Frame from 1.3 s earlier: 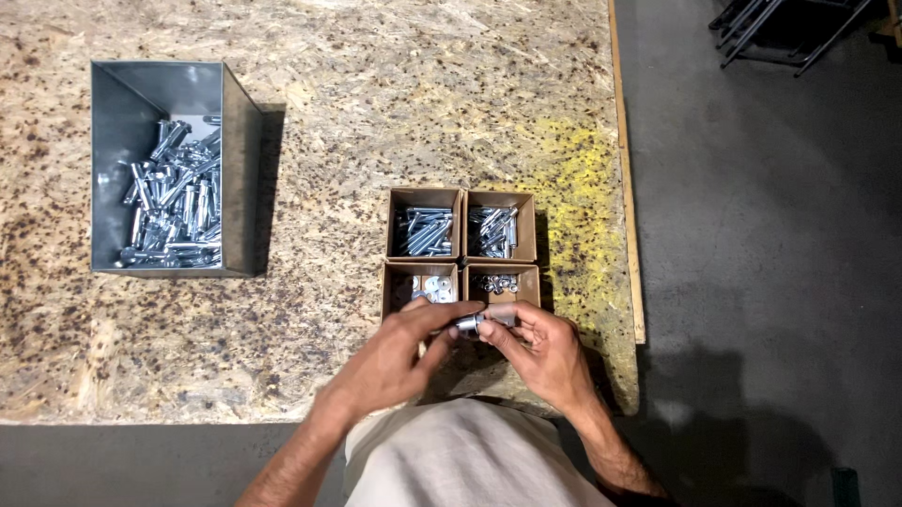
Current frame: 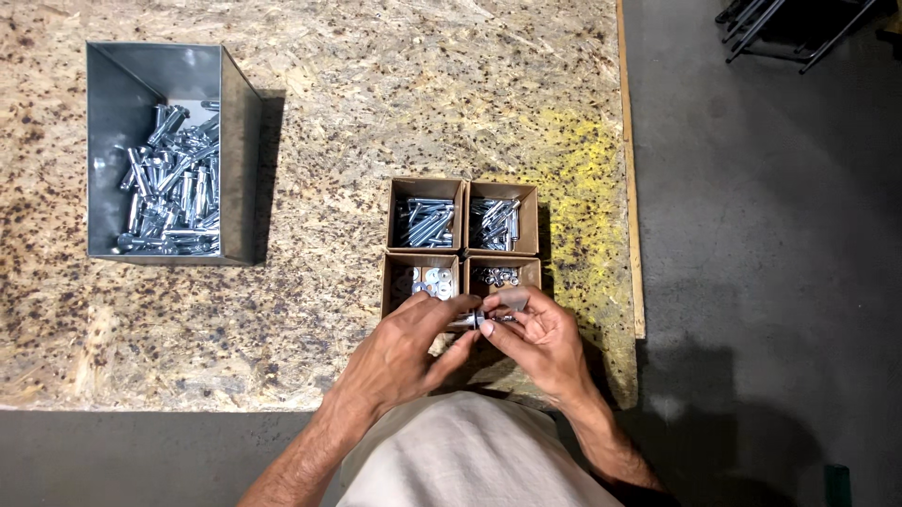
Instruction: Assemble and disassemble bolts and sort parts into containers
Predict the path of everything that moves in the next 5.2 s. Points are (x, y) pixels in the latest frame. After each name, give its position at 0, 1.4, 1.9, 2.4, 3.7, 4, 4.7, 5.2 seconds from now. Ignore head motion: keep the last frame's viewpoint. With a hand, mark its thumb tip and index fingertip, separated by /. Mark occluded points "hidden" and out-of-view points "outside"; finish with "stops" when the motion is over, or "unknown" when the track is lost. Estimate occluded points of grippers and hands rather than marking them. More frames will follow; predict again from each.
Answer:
silver anchor sleeve: (459, 323) (455, 335) (454, 334) (459, 331) (362, 314) (378, 314) (439, 326) (389, 346)
silver threaded bolt: hidden hidden hidden hidden (386, 305) (402, 307) (456, 325) (410, 345)
small hex nut: (482, 320) (475, 326) (478, 324) (483, 323) (542, 293) hidden hidden hidden
flat metal washer: (475, 320) (469, 328) (472, 326) (477, 324) (387, 305) (403, 307) (457, 325) (451, 280)
left hand: (479, 337)/(482, 302) (472, 340)/(456, 336) (477, 341)/(460, 334) (473, 337)/(460, 332) (391, 320)/(387, 300) (400, 328)/(395, 309) (448, 348)/(455, 310) (408, 359)/(410, 339)
right hand: (483, 327)/(487, 299) (481, 328)/(479, 315) (487, 317)/(484, 305) (482, 331)/(488, 309) (545, 311)/(539, 283) (549, 309)/(543, 280) (487, 340)/(483, 309) (457, 309)/(455, 270)

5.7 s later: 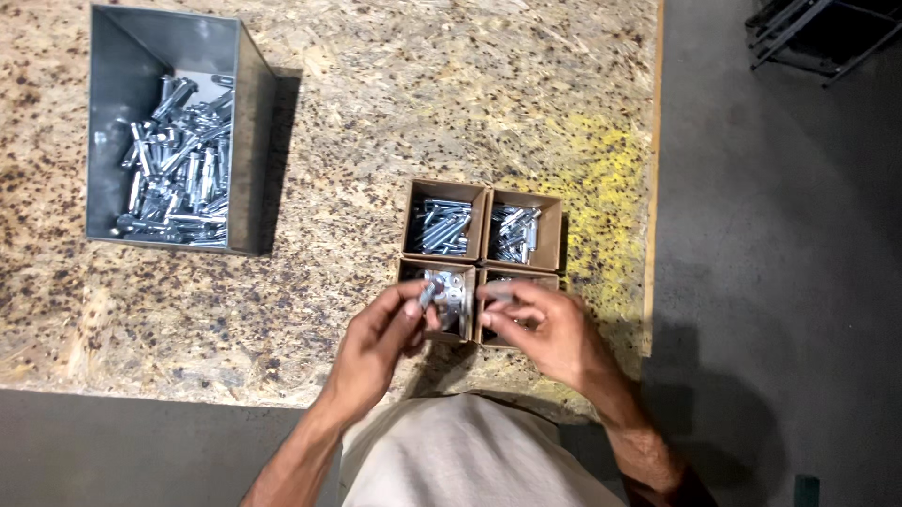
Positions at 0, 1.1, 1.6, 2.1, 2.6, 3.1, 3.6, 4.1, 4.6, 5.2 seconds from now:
silver anchor sleeve: (427, 296) (441, 321) (412, 307) (408, 308) (504, 237) hidden hidden hidden hidden hidden
silver threaded bolt: hidden (483, 336) (480, 331) (523, 306) (623, 288) (620, 287) (489, 301) hidden hidden hidden
left hand: (413, 313)/(433, 300) (435, 322)/(424, 303) (403, 310)/(403, 285) (403, 302)/(401, 288) (504, 254)/(502, 235) (522, 231)/(528, 229) (445, 308)/(452, 293) (418, 243)/(417, 232) (326, 248)/(330, 234) (196, 228)/(206, 213)
right hand: (489, 325)/(482, 297) (491, 359)/(495, 334) (508, 357)/(505, 331) (561, 331)/(547, 314) (646, 318)/(632, 305) (657, 316)/(644, 307) (518, 319)/(513, 291) (587, 276)/(574, 263) (594, 287)/(580, 277) (607, 300)/(594, 287)

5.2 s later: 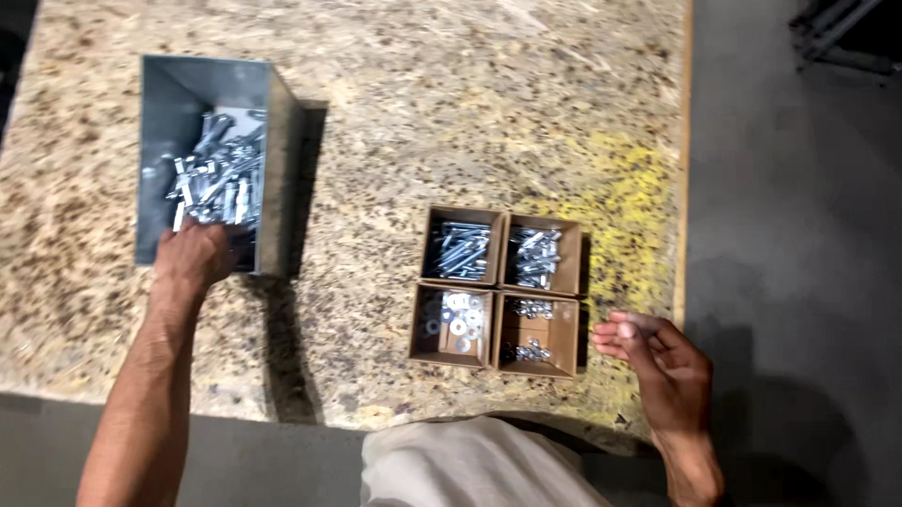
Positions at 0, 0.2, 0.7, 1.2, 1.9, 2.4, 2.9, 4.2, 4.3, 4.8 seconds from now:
silver anchor sleeve: hidden hidden (194, 245) (450, 339) (488, 388) (467, 388) (480, 402) (501, 409) stops
small hex nut: hidden hidden hidden hidden hidden (488, 386) hidden (518, 404) stops
flat metal washer: hidden hidden hidden hidden (504, 389) (480, 388) (495, 402) (515, 410) stops
left hand: (231, 253)/(241, 237) (221, 243)/(219, 246) (216, 237)/(203, 238) (453, 350)/(455, 332) (496, 407)/(505, 372) (464, 396)/(472, 372) (496, 422)/(494, 381) (510, 431)/(512, 396) (508, 432)/(501, 404) (508, 429)/(509, 396)
right hand: (624, 330)/(612, 316) (631, 330)/(620, 318) (613, 332)/(601, 322) (503, 391)/(497, 358) (512, 393)/(504, 381) (487, 405)/(486, 378) (505, 412)/(500, 399) (525, 403)/(515, 394) (519, 410)/(513, 405) (518, 410)/(517, 394)

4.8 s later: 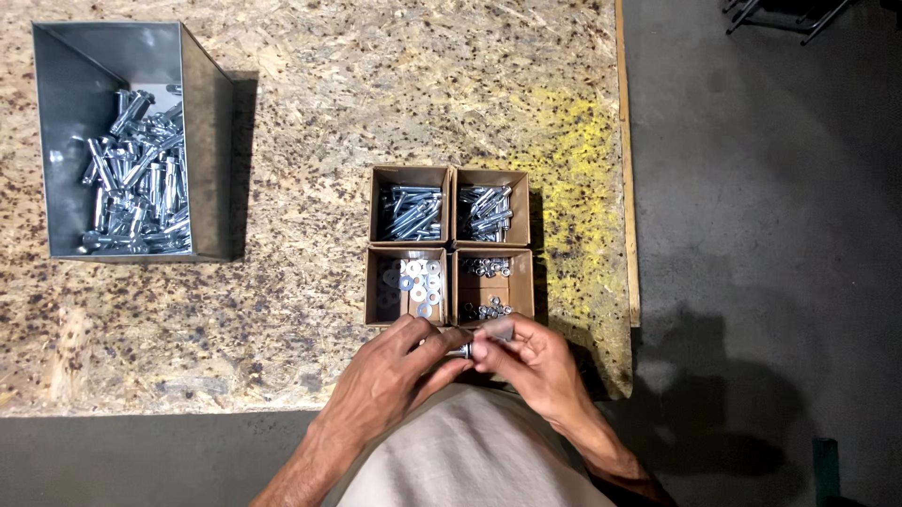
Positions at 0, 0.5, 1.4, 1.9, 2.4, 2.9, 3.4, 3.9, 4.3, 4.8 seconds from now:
silver anchor sleeve: (454, 352) (458, 351) (456, 349) (443, 348) (407, 339) (416, 340) (443, 360) (426, 366) (420, 359) (438, 352)
small hex nut: (474, 349) (478, 349) (478, 345) (483, 342) (539, 293) hidden hidden hidden hidden hidden
flat metal washer: (468, 351) (472, 350) (471, 348) (460, 349) (425, 336) (432, 336) (462, 356) (449, 301) (410, 290) hidden
left hand: (466, 368)/(465, 337) (471, 366)/(471, 332) (468, 365)/(472, 330) (458, 365)/(456, 334) (422, 354)/(422, 322) (433, 356)/(429, 322) (455, 379)/(460, 342) (439, 381)/(441, 356) (432, 376)/(434, 351) (444, 366)/(449, 343)
right hand: (476, 354)/(475, 340) (482, 356)/(481, 343) (482, 355)/(482, 340) (484, 359)/(481, 338) (542, 311)/(541, 285) (504, 330)/(496, 302) (464, 374)/(458, 339) (454, 328)/(449, 290) (454, 317)/(440, 294) (464, 360)/(459, 342)

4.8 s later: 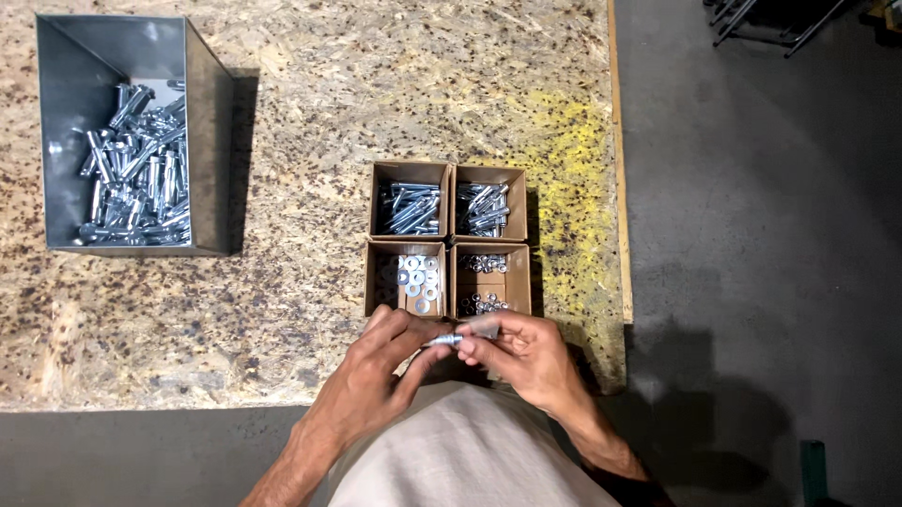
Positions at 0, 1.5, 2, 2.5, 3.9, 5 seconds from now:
silver anchor sleeve: (438, 341) (408, 310) (374, 301) (390, 302) hidden hidden
silver threaded bolt: (458, 339) (457, 321) (517, 293) (538, 300) (505, 280) (395, 284)
left hand: (445, 353)/(450, 331) (408, 312)/(397, 296) (369, 303)/(360, 286) (385, 302)/(390, 268) (486, 328)/(485, 278) (389, 298)/(396, 284)
right hand: (464, 349)/(458, 332) (466, 341)/(466, 316) (554, 294)/(544, 283) (573, 282)/(556, 280) (538, 282)/(540, 275) (558, 268)/(533, 252)

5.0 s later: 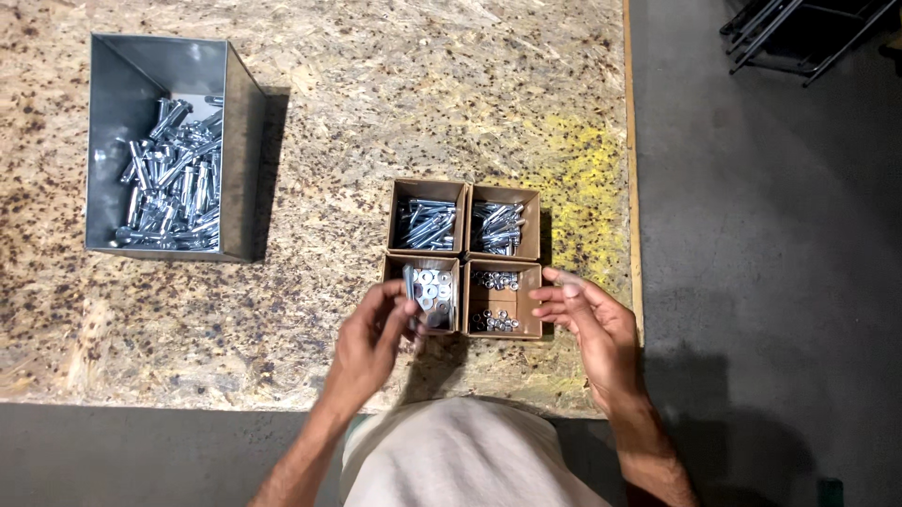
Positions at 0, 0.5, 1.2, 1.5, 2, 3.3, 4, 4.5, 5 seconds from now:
anchor bolt with nut and washer: hidden hidden hidden hidden hidden (451, 312) (472, 341) stops
left hand: (406, 309)/(412, 295) (434, 229)/(415, 202) (191, 186)/(185, 188) (192, 187)/(196, 183) (189, 195)/(188, 185) (457, 322)/(449, 284) (476, 353)/(480, 336) (473, 357)/(481, 326) (475, 363)/(481, 327)
right hand: (571, 287)/(547, 270) (546, 329)/(529, 307) (567, 321)/(535, 316) (668, 348)/(597, 333) (627, 375)/(579, 355) (486, 358)/(479, 341) (487, 355)/(481, 332) (485, 361)/(484, 337) (489, 351)/(485, 325)

